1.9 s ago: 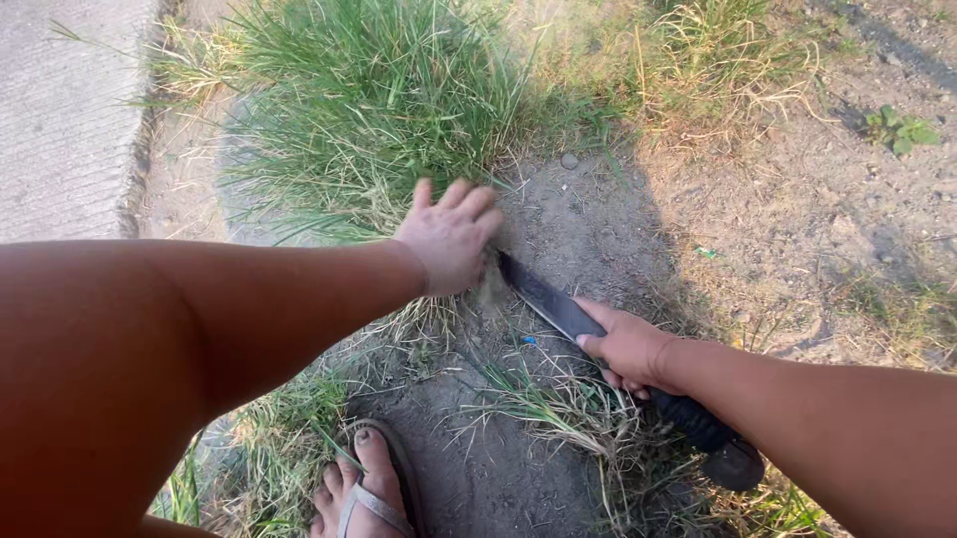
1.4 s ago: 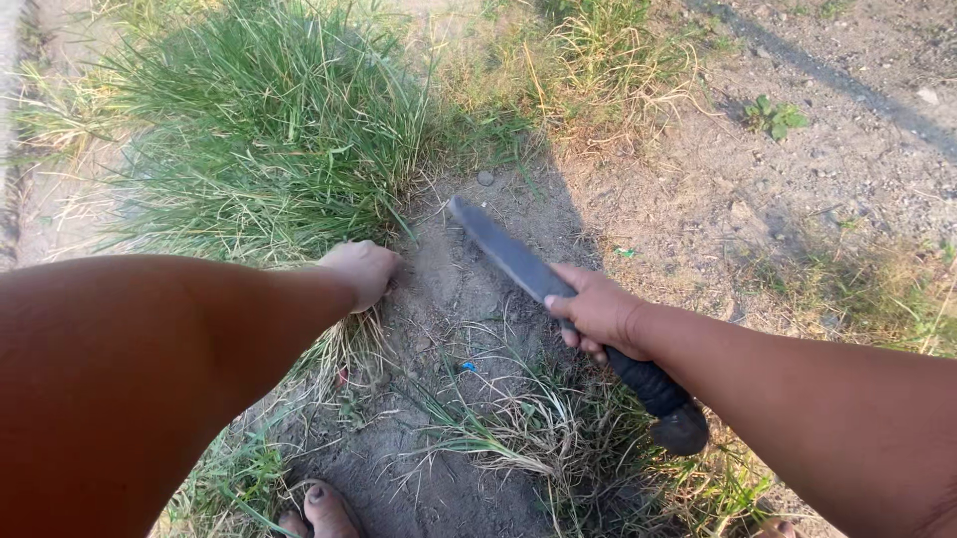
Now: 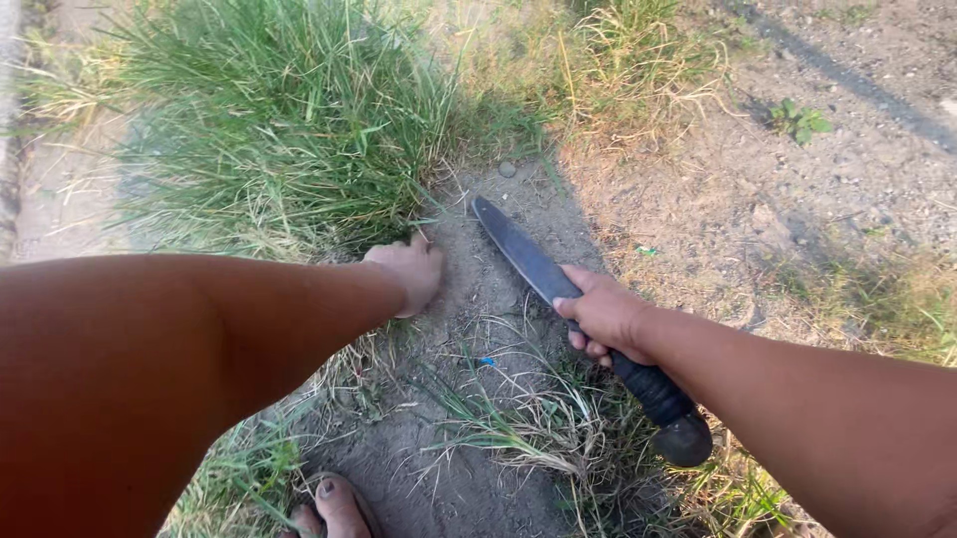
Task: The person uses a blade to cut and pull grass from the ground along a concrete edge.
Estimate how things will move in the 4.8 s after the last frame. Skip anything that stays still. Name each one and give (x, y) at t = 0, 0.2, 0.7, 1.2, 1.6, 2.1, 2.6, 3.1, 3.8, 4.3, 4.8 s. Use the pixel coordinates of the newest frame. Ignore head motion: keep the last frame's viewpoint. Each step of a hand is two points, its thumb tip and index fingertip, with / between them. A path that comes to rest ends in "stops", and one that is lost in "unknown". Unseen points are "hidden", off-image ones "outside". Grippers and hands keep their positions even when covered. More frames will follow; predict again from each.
machete with black wrapped handle: (586, 318) (577, 335) (582, 307) (588, 294) (595, 284) (558, 344) (573, 346) (559, 323) (596, 276) (577, 281) (580, 302)
grass tuft with dry stalks: (359, 336) (356, 337) (350, 319) (355, 322) (352, 322) (351, 325) (352, 338) (353, 325) (354, 318) (284, 344) (266, 371)
left hand: (425, 282)/(430, 259) (411, 277)/(416, 257) (413, 270)/(395, 268) (411, 245)/(401, 257) (424, 252)/(404, 252) (420, 259)/(399, 259) (411, 263)/(434, 233) (423, 258)/(409, 254) (429, 252)/(400, 255) (370, 266)/(352, 271) (344, 311)/(331, 302)
right hand: (556, 306)/(550, 276) (548, 322)/(534, 288) (555, 294)/(546, 261) (567, 280)/(564, 257) (560, 279)/(564, 255) (537, 299)/(547, 282) (535, 331)/(523, 302) (548, 291)/(565, 245) (568, 267)/(574, 233) (546, 272)/(555, 233) (549, 293)/(548, 247)

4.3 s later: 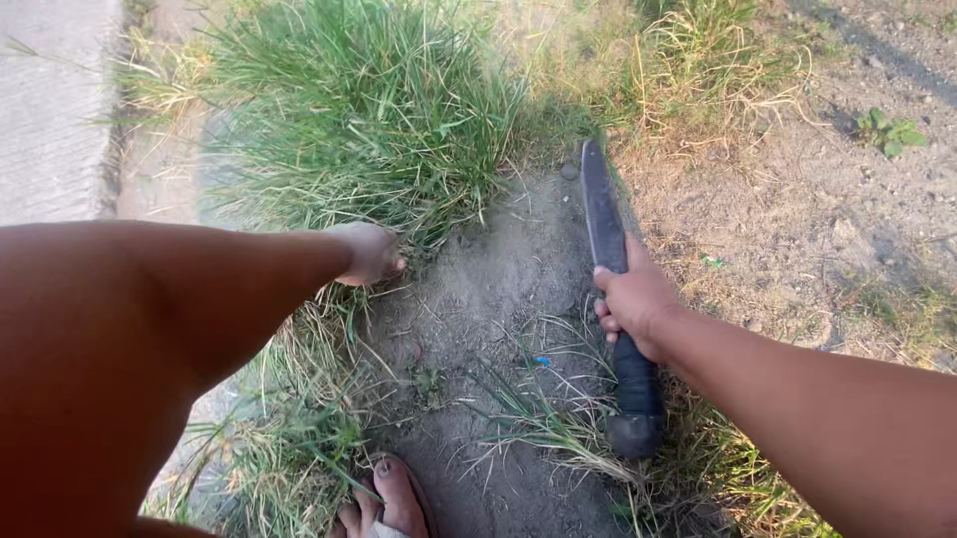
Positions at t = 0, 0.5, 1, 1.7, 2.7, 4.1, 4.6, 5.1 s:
machete with black wrapped handle: (618, 294) (619, 316) (613, 323) (611, 280) (556, 352) (595, 282) (615, 254) (598, 275)
grass tuft with dry stalks: (318, 332) (299, 357) hidden hidden hidden hidden hidden hidden
green grass tuft: hidden hidden (423, 164) (419, 233) (415, 253) (404, 259) (401, 267) (400, 266)
left hand: (406, 262)/(388, 265) (378, 305)/(365, 294) (458, 220)/(473, 221) (471, 216)/(461, 192) (455, 223)/(444, 222) (457, 216)/(431, 229) stops
right hand: (586, 283)/(597, 244) (587, 305)/(589, 258) (590, 301)/(585, 275) (589, 267)/(600, 223) (548, 311)/(559, 312) (568, 276)/(573, 279) (581, 251)/(590, 262) (556, 276)/(567, 283)

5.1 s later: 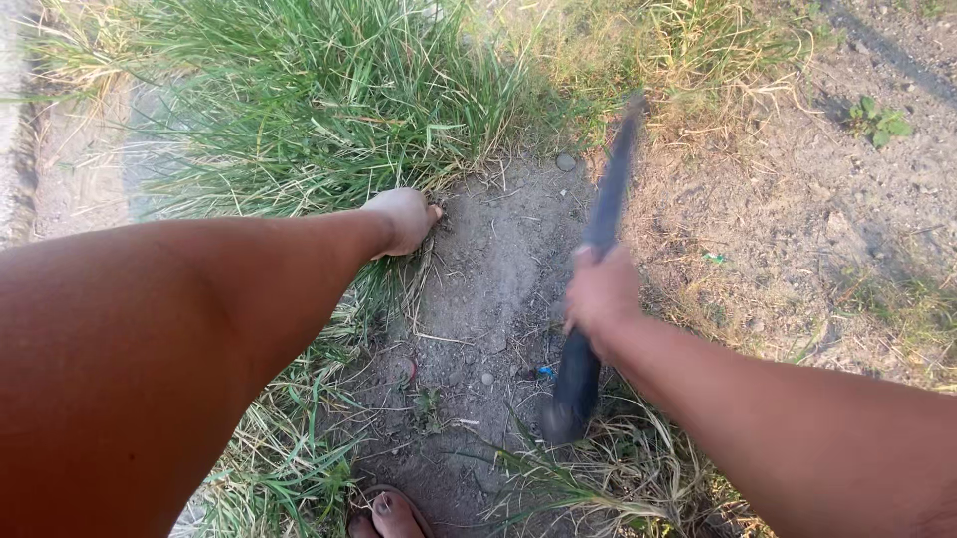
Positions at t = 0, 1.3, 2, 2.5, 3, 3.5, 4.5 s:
machete with black wrapped handle: (597, 272) (519, 314) (611, 318) (633, 299) (605, 297) (682, 283) (604, 334)
green grass tuft: (381, 266) (171, 367) hidden hidden hidden hidden hidden
left hand: (437, 210)/(410, 231) (174, 428)/(180, 410) (472, 307)/(476, 293) (551, 272)/(548, 265) (541, 229)/(527, 234) (543, 216)/(531, 208) (514, 176)/(516, 170)
right hand: (553, 274)/(563, 280) (489, 305)/(498, 300) (582, 308)/(581, 306) (621, 276)/(619, 279) (613, 277)/(602, 265) (661, 269)/(657, 265) (596, 306)/(599, 313)

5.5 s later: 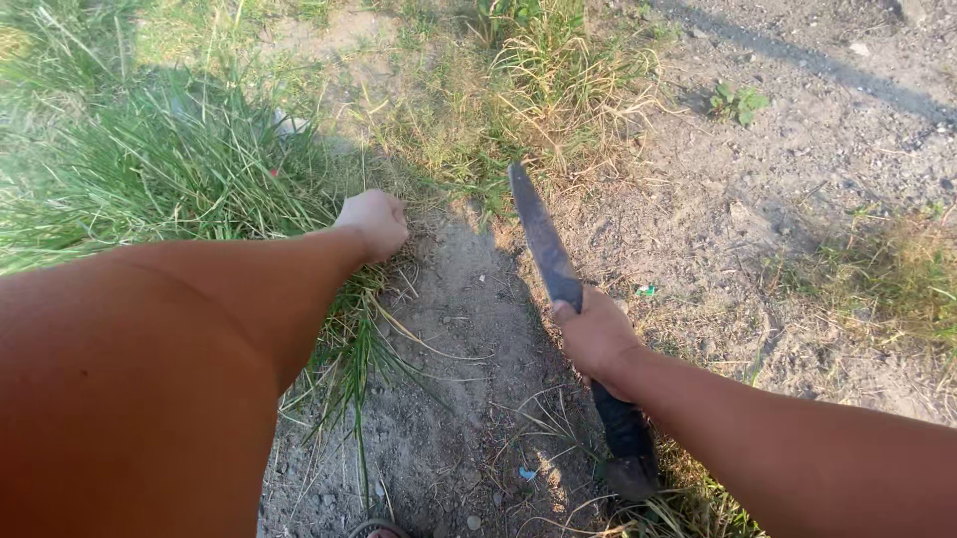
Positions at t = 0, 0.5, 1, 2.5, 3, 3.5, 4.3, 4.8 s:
machete with black wrapped handle: (577, 326) (561, 339) (565, 338) (547, 301) (544, 364) (552, 327) (531, 386) (541, 285)
long grass clump with roots: (356, 299) (350, 330) (345, 307) (339, 326) (343, 313) (323, 354) (324, 332) (317, 325)
left hand: (393, 225)/(394, 229) (416, 238)/(409, 221) (394, 227)/(386, 226) (389, 248)/(381, 243) (383, 252)/(383, 249) (378, 312)/(395, 279) (385, 268)/(394, 249) (350, 264)/(351, 254)
right hand: (548, 316)/(554, 323) (536, 322)/(547, 329) (532, 332)/(538, 333) (516, 296)/(529, 306) (512, 327)/(518, 327) (521, 311)/(528, 312) (493, 364)/(502, 357) (510, 282)/(518, 288)

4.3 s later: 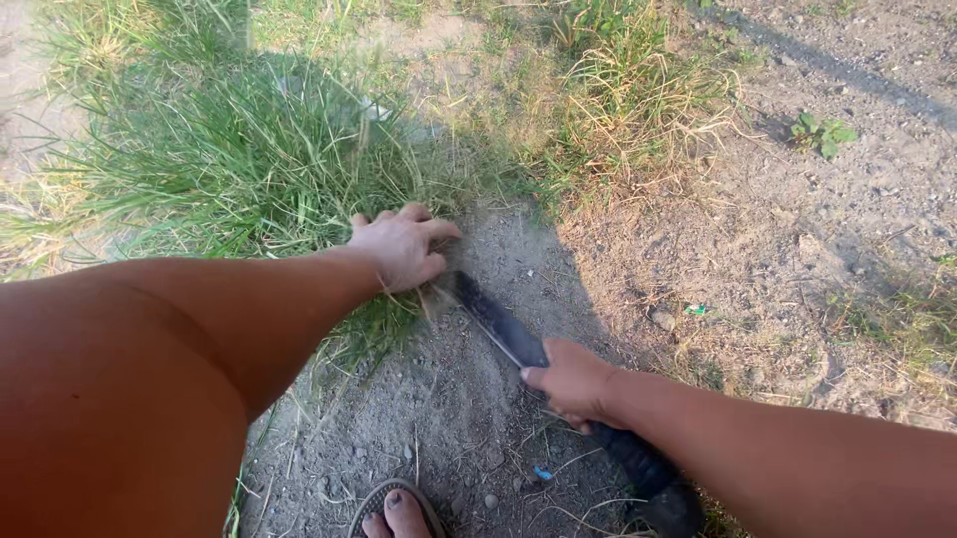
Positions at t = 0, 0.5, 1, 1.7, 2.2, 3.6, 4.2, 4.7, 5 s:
machete with black wrapped handle: (565, 395) (587, 296) (581, 299) (584, 304) (583, 281) (537, 375) (574, 334) (536, 355) (517, 310)
long grass clump with roots: (374, 314) (366, 307) (367, 310) (360, 307) (360, 313) (352, 304) (306, 303) (283, 288) (289, 315)
left hand: (437, 261)/(447, 244) (404, 254)/(406, 244) (391, 252)/(400, 246) (387, 250)/(394, 249) (382, 254)/(395, 245) (408, 271)/(386, 267) (359, 270)/(335, 280) (313, 233)/(291, 240) (319, 259)/(295, 269)
right hand: (530, 367)/(539, 362) (557, 289)/(563, 297) (547, 290)/(555, 300) (544, 297)/(550, 298) (536, 289)/(549, 294) (517, 321)/(533, 328) (531, 323)/(542, 313) (499, 351)/(502, 339) (487, 306)/(490, 293)

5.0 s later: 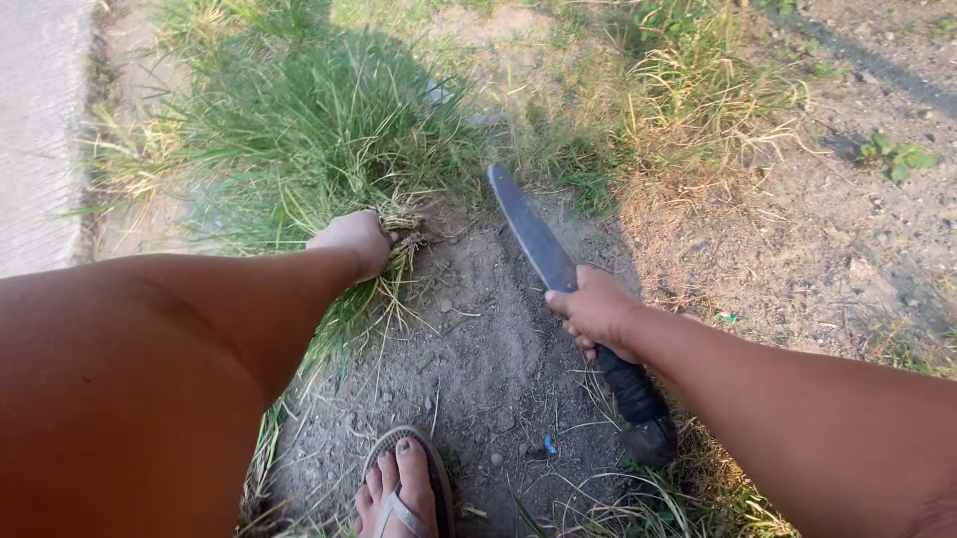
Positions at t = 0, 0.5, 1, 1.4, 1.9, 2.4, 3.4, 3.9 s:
machete with black wrapped handle: (579, 311) (510, 325) (534, 304) (572, 320) (580, 332) (576, 327) (562, 381) (555, 373)
long grass clump with roots: (366, 281) (238, 385) (175, 429) (119, 352) stops
left hand: (396, 235)/(373, 242) (225, 356)/(217, 354) (174, 385)/(159, 346) (483, 291)/(486, 265) (433, 288)/(414, 291) (433, 280)/(422, 298) (402, 310)/(401, 296) (377, 293)/(360, 298)
right hand: (549, 302)/(553, 290) (475, 327)/(489, 318) (512, 292)/(522, 304) (545, 314)/(554, 318) (549, 326)/(552, 325) (546, 328)/(552, 326) (532, 371)/(538, 365) (526, 387)/(524, 374)

